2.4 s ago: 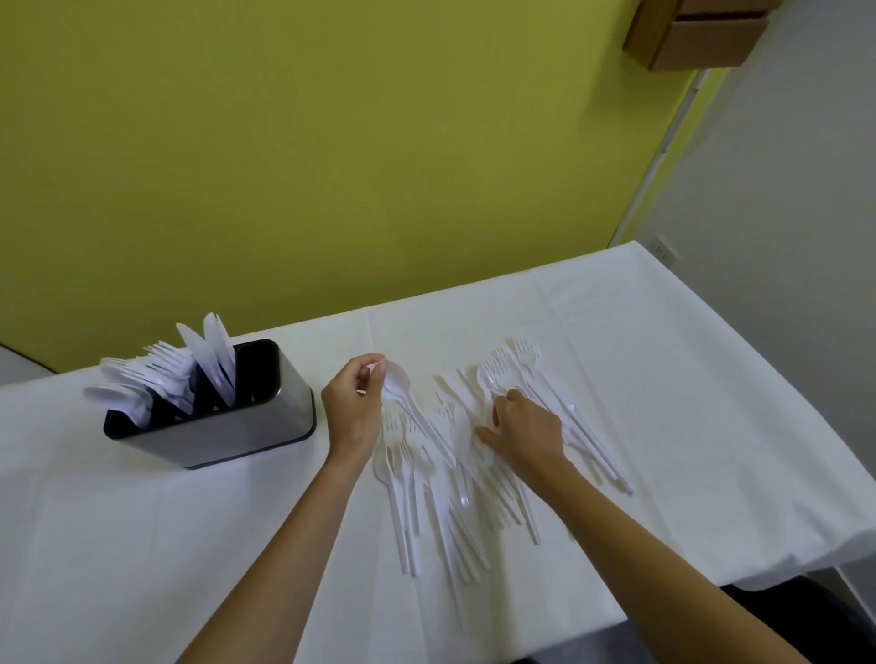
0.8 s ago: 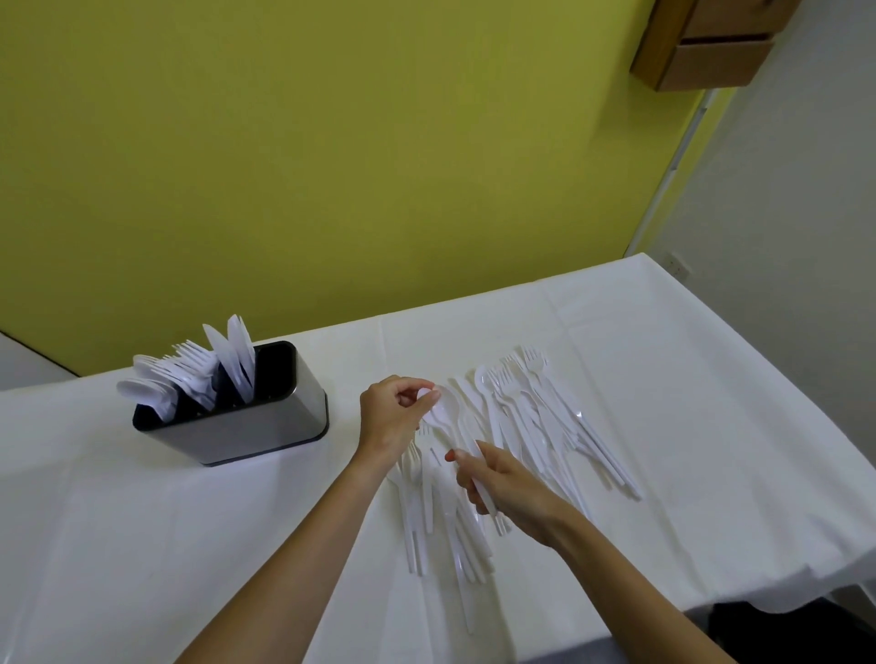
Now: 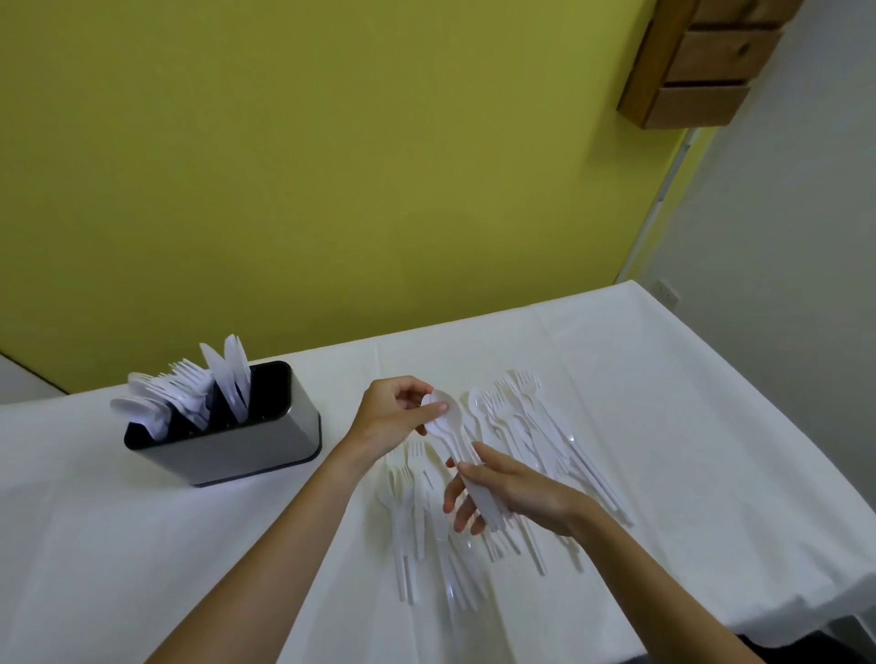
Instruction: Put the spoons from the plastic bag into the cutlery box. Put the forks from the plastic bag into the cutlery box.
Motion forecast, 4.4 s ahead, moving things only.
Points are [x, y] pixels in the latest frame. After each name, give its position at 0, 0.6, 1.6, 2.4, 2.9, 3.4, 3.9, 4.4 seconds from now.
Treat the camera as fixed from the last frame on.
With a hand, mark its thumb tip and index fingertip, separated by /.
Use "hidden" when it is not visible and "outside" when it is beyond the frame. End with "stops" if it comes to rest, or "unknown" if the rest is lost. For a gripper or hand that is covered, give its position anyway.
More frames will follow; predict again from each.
bunch of white plastic spoons: [465, 452] [316, 433] [145, 412] [108, 422] hidden hidden hidden hidden
white plastic spoon: [489, 433] [489, 433] [489, 433] [489, 433] [489, 433] [489, 433] [477, 432] [444, 425]
left hand: [444, 408]/[435, 398] [309, 377]/[300, 371] [71, 422]/[151, 400] [64, 421]/[153, 404] [86, 293]/[136, 271] [431, 391]/[435, 386] [476, 406]/[468, 401] [429, 401]/[428, 393]
right hand: [453, 462]/[444, 469] [306, 450]/[316, 460] [136, 428]/[161, 435] [142, 435]/[121, 390] [338, 400]/[341, 348] [556, 444]/[538, 434] [537, 434]/[538, 416] [561, 434]/[556, 416]

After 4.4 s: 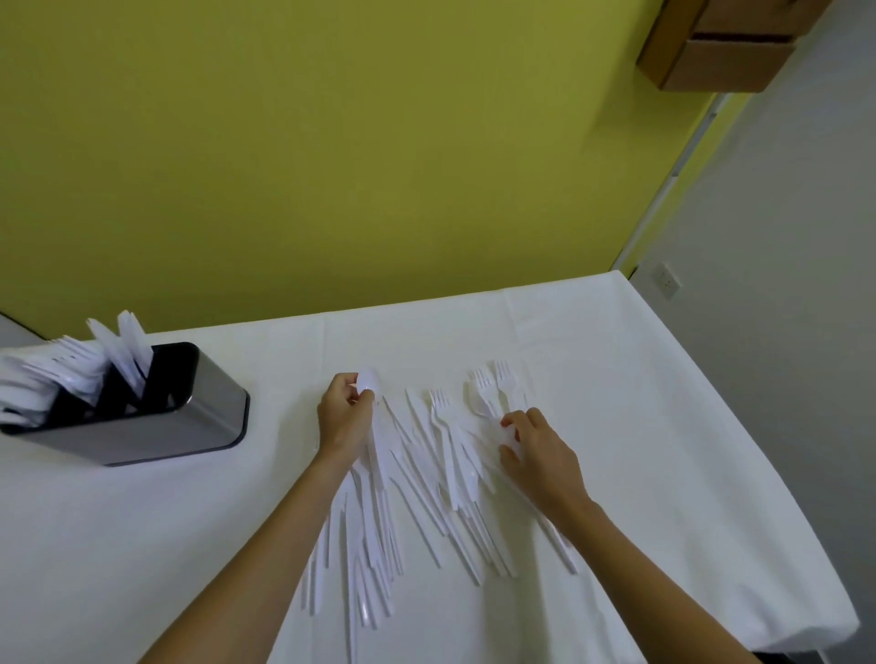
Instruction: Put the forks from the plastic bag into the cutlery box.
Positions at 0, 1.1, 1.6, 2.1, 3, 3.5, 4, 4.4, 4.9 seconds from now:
white plastic spoon: [375, 424] [320, 443] [285, 503] [317, 511] [331, 495] [324, 491] [327, 495] [354, 488] [404, 496]
left hand: [365, 395]/[367, 384] [311, 416]/[314, 406] [287, 466]/[296, 463] [325, 468]/[332, 456] [317, 463]/[323, 443] [314, 462]/[321, 442] [318, 463]/[325, 446] [342, 439]/[345, 447] [400, 447]/[381, 448]
right hand: [506, 442]/[505, 421] [498, 433]/[501, 415] [431, 481]/[438, 445] [498, 458]/[491, 443] [472, 496]/[482, 480] [505, 475]/[511, 485] [510, 449]/[514, 464] [485, 449]/[489, 471] [413, 483]/[411, 500]

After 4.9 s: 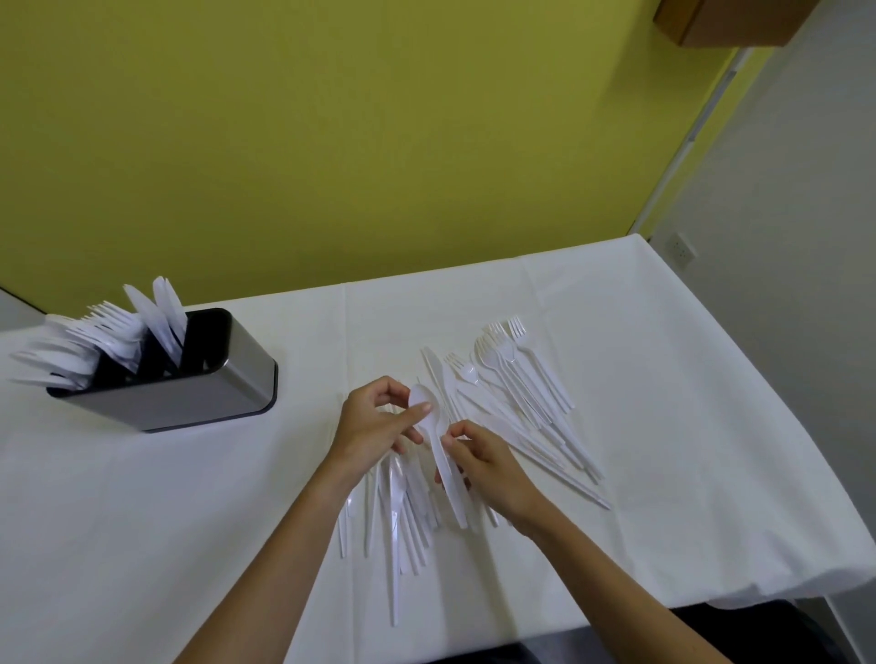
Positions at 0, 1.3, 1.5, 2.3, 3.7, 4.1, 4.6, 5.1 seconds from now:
white plastic spoon: [438, 449] [102, 326] [63, 335] [32, 363] hidden hidden hidden hidden
left hand: [431, 404]/[412, 406] outside outside/[57, 349] outside/[87, 352] [253, 378]/[265, 373] [345, 445]/[323, 436] [326, 435]/[316, 430] [348, 415]/[343, 419]
right hand: [445, 438]/[443, 454] [91, 337]/[100, 333] [52, 341]/[65, 335] [36, 372]/[38, 323] [416, 446]/[417, 413] [474, 473]/[468, 460] [407, 438]/[408, 431] [491, 429]/[489, 431]

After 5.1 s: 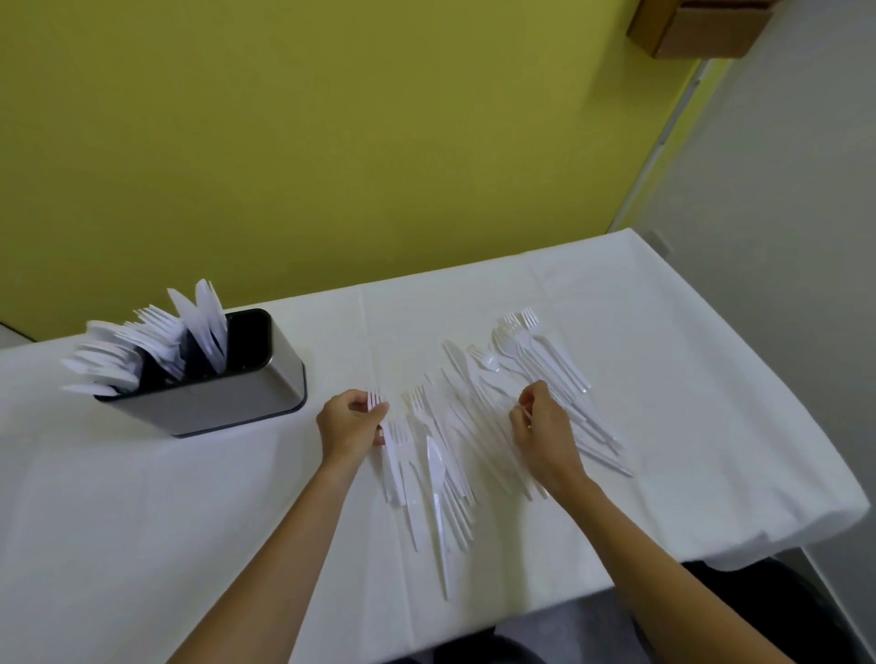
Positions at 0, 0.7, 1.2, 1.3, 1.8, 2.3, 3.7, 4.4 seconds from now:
bunch of white plastic forks: [387, 446] [380, 454] [372, 458] [373, 461] [382, 464] [399, 432] [387, 410] [159, 297]
white plastic fork: [539, 372] [534, 368] [526, 360] [530, 358] [516, 399] [482, 413] hidden hidden
left hand: [382, 407]/[377, 411] [378, 416]/[374, 411] [362, 416]/[356, 415] [369, 420]/[360, 415] [396, 424]/[385, 411] [395, 382]/[384, 372] [368, 355]/[347, 333] [19, 371]/[72, 352]
right hand: [522, 410]/[520, 412] [530, 369]/[539, 364] [525, 360]/[535, 370] [528, 359]/[536, 371] [511, 399]/[505, 418] [471, 413]/[466, 435] [371, 414]/[408, 426] [142, 309]/[152, 324]

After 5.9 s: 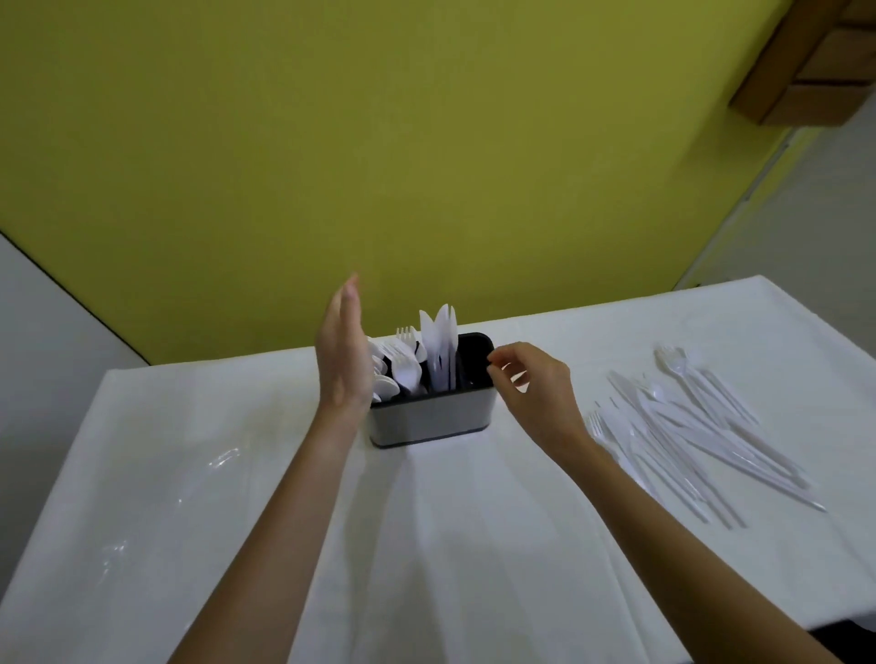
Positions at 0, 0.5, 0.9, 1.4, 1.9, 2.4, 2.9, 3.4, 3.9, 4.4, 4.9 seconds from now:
bunch of white plastic forks: hidden [606, 486] [606, 486] [594, 495] [594, 485] [610, 460] [619, 422] [622, 426] [628, 429] [685, 438] [697, 453]
a few white plastic forks: [723, 393] [723, 393] [723, 393] [723, 393] [723, 393] [723, 393] [723, 393] [738, 377] [749, 377] [709, 444] [718, 456]
white plastic knife: hidden hidden hidden [644, 457] [644, 452] [701, 424] [707, 421] stops
left hand: [344, 289]/[355, 272] [612, 316]/[611, 311] [584, 444]/[570, 435] [568, 450]/[563, 445] [577, 435]/[574, 436] [607, 423]/[598, 424] [604, 376]/[601, 375] [604, 377]/[599, 381] [611, 376]/[607, 383] [668, 388]/[657, 389] [676, 402]/[664, 399]
right hand: [494, 368]/[491, 362] [726, 393]/[717, 390] [757, 437]/[748, 432] [646, 448]/[630, 447] [641, 453]/[644, 455] [694, 412]/[691, 414] [674, 374]/[670, 381] [727, 370]/[738, 384] [738, 367]/[743, 380] [693, 432]/[686, 452] [708, 441]/[683, 453]

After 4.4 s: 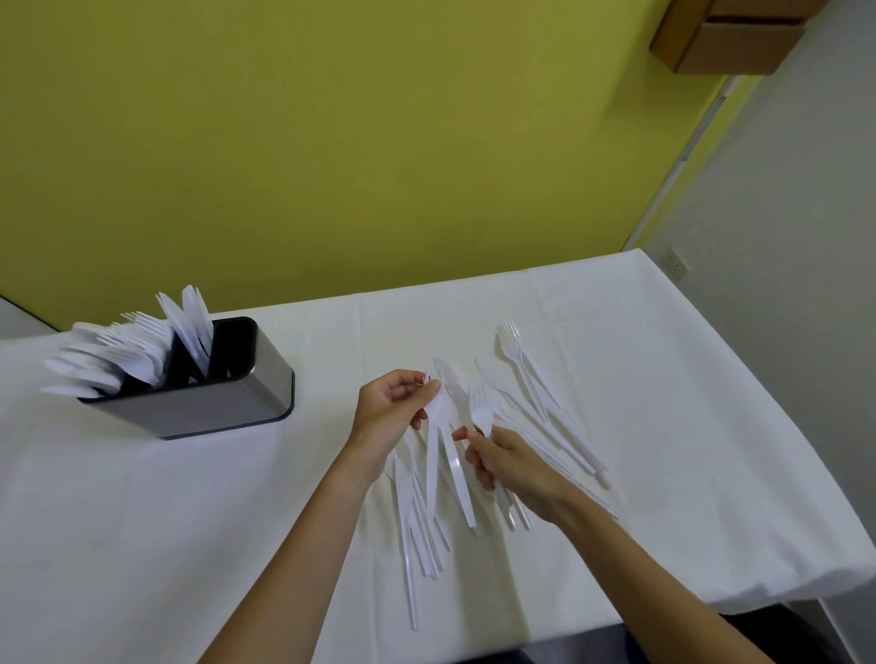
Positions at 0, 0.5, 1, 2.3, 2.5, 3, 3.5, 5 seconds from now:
bunch of white plastic forks: [442, 438] [450, 454] [462, 457] [436, 425] [367, 392] [151, 322] [118, 330] [82, 357]
a few white plastic forks: [489, 441] [481, 457] [480, 462] hidden hidden hidden hidden hidden
left hand: [437, 382]/[431, 382] [446, 397]/[436, 393] [457, 400]/[457, 389] [425, 376]/[426, 362] [348, 338]/[339, 310] outside [22, 362]/[90, 353] [1, 348]/[70, 334]
right hand: [468, 428]/[456, 451] [465, 441]/[436, 454] [474, 443]/[432, 458] [417, 429]/[433, 453] [349, 397]/[359, 422] [134, 323]/[172, 348] [110, 332]/[137, 357] [98, 369]/[100, 316]

